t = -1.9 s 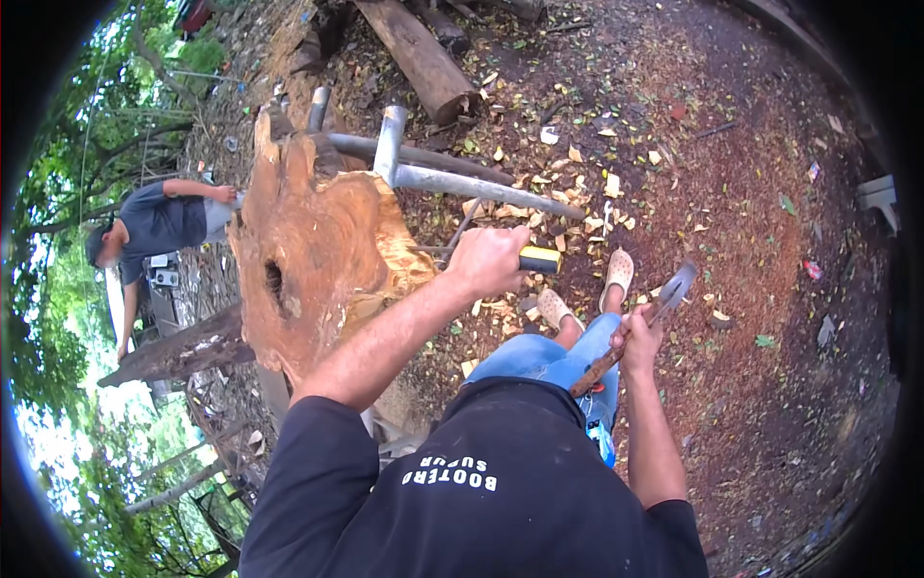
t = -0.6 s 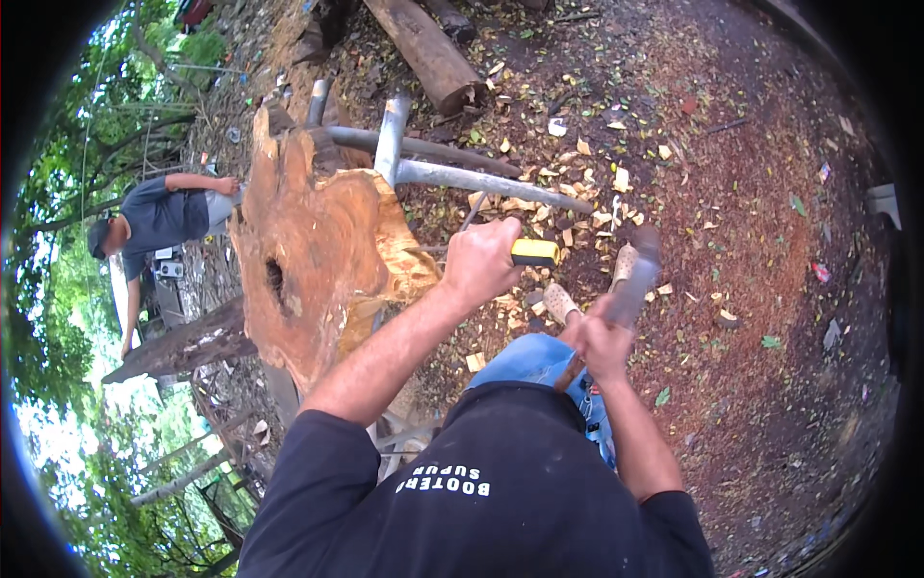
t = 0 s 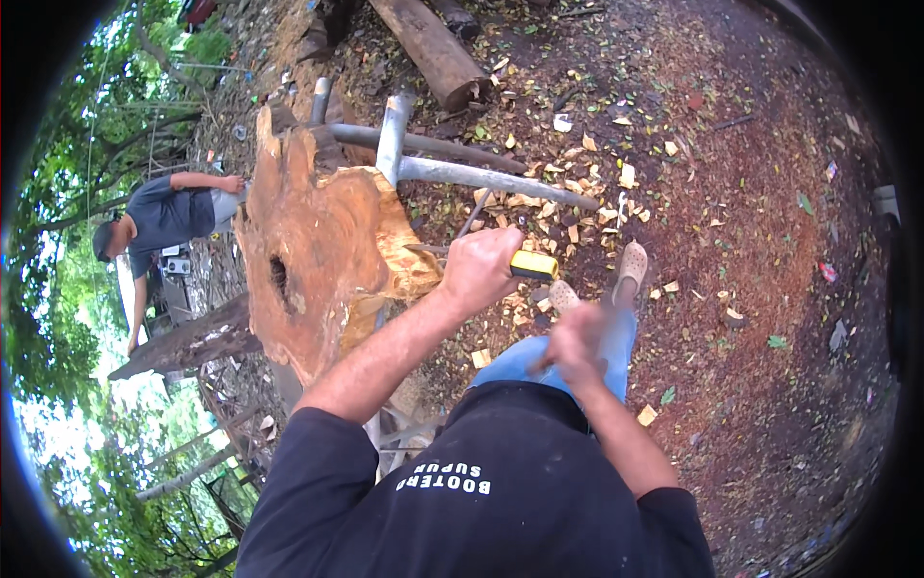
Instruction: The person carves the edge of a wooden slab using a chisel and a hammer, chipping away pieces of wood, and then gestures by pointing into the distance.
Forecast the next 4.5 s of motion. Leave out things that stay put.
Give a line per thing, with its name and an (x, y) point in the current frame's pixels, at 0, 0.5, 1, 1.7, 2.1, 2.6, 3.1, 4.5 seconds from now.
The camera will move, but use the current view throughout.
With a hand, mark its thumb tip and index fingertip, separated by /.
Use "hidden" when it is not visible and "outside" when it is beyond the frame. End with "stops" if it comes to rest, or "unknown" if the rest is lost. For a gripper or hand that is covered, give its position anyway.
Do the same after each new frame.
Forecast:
chisel with yellow and black handle: (491, 259) (484, 270) (483, 272) (479, 279) (473, 289) (481, 243) (497, 246) (484, 275)
claw hammer with wooden handle: (580, 332) (553, 316) (573, 318) (544, 329) (543, 343) (588, 321) (626, 318) (550, 319)
left hand: (519, 255)/(508, 248) (518, 267)/(506, 262) (527, 276)/(503, 271) (520, 289)/(501, 284) (505, 300)/(496, 294) (514, 243)/(504, 242) (531, 244)/(523, 232) (529, 283)/(506, 278)
right hand: (581, 321)/(584, 314) (549, 326)/(553, 319) (555, 326)/(558, 317) (535, 330)/(548, 333) (534, 337)/(537, 332) (568, 319)/(569, 310) (608, 320)/(609, 315) (537, 320)/(536, 313)

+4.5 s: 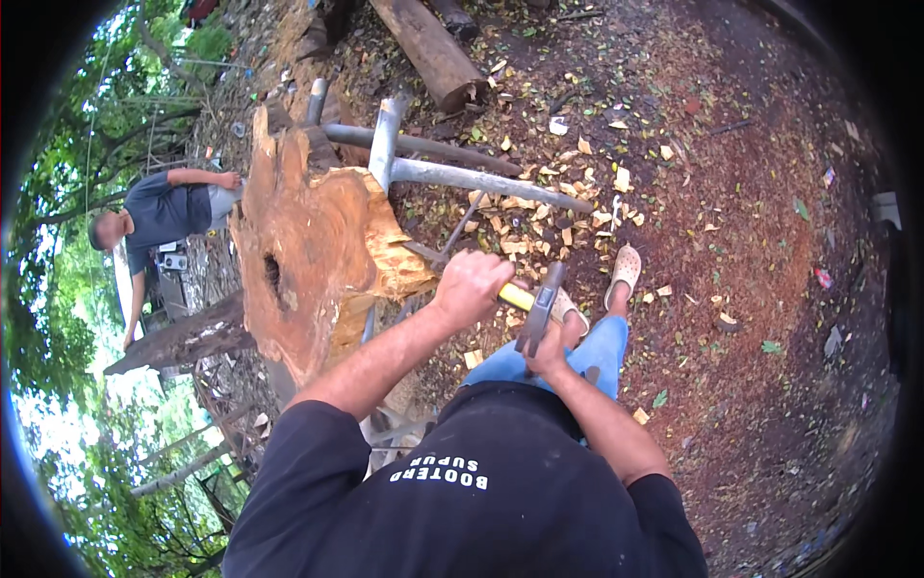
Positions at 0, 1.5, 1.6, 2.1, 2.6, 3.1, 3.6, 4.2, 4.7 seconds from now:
chisel with yellow and black handle: (472, 277) (474, 340) (478, 341) (508, 331) (518, 314) (570, 270) (452, 308) (301, 241) (305, 226)
claw hammer with wooden handle: (539, 321) (690, 274) (689, 260) (692, 164) (651, 113) (573, 72) (504, 47) (537, 27) (535, 32)
left hand: (517, 285)/(494, 280) (496, 331)/(479, 329) (502, 330)/(486, 329) (525, 313)/(507, 315) (523, 288)/(511, 309) (554, 242)/(552, 275) (418, 291)/(417, 325) (289, 215)/(290, 257) (295, 193)/(295, 235)
right hand: (526, 322)/(525, 315) (678, 265)/(679, 268) (676, 250)/(678, 255) (677, 178)/(683, 183) (632, 104)/(642, 111) (522, 82)/(529, 76) (502, 55)/(507, 51) (534, 39)/(540, 40) (527, 40)/(535, 40)

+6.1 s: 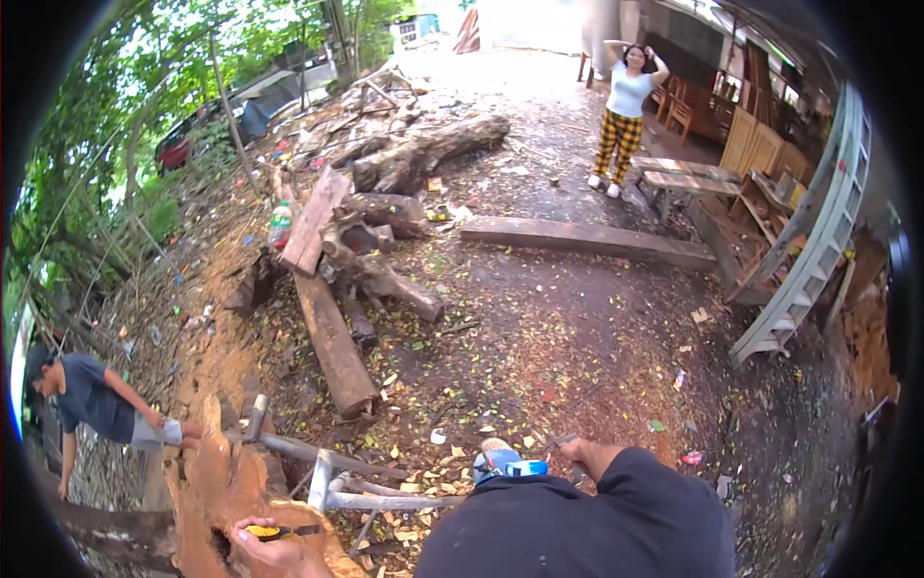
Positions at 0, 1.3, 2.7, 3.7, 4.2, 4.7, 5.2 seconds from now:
chisel with yellow and black handle: (279, 532) hidden hidden (291, 560) (287, 546) (276, 533) (256, 534)
claw hammer with wooden handle: (566, 451) hidden hidden (546, 409) (531, 431) (569, 411) (545, 411)
left hand: (238, 528)/(250, 519) (219, 514)/(220, 510) (233, 545)/(221, 550) (250, 558)/(261, 558) (248, 534)/(257, 534) (242, 512)/(248, 515) (233, 509)/(240, 512)
right hand: (559, 456)/(562, 454) (567, 413)/(565, 414) (576, 408)/(578, 412) (541, 415)/(546, 419) (526, 436)/(534, 438) (562, 421)/(564, 420) (543, 421)/(546, 422)

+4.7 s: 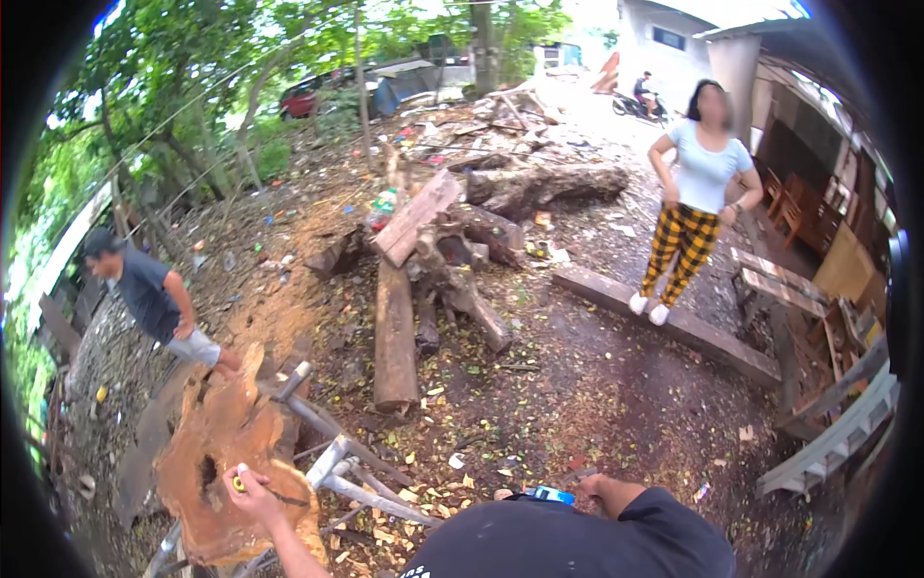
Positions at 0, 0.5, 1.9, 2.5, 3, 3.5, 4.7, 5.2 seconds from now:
chisel with yellow and black handle: (261, 491) (243, 484) (247, 492) (261, 477) (231, 242) (228, 207) (251, 457) (253, 486)
claw hammer with wooden handle: (588, 480) (565, 472) hidden hidden hidden hidden (576, 500) (569, 490)
left hand: (238, 462)/(243, 466) (232, 454)/(237, 459) (226, 465)/(234, 469) (262, 455)/(257, 458) (236, 248)/(206, 203) (225, 216)/(203, 177) (269, 456)/(244, 444) (270, 485)/(249, 486)
right hand: (577, 487)/(579, 487) (559, 481)/(561, 483) (559, 485)/(555, 477) (565, 484)/(573, 493) (566, 484)/(569, 485) (576, 502)/(578, 505) (566, 504)/(567, 506) (564, 499)/(565, 500)

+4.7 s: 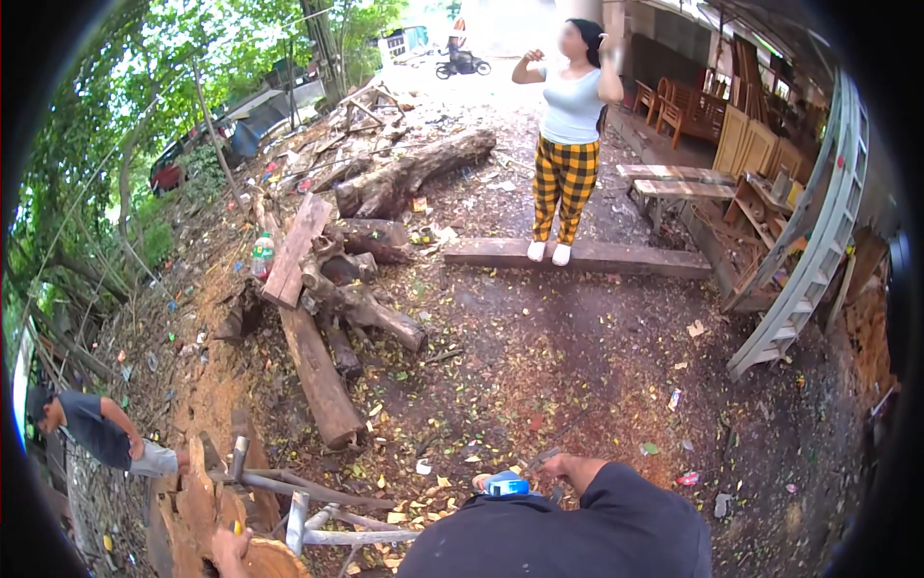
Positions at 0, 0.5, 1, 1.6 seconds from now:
chisel with yellow and black handle: (237, 538) (255, 563) stops
left hand: (250, 530)/(226, 528) (267, 556)/(252, 564) (266, 556)/(258, 563) (267, 559)/(260, 567)

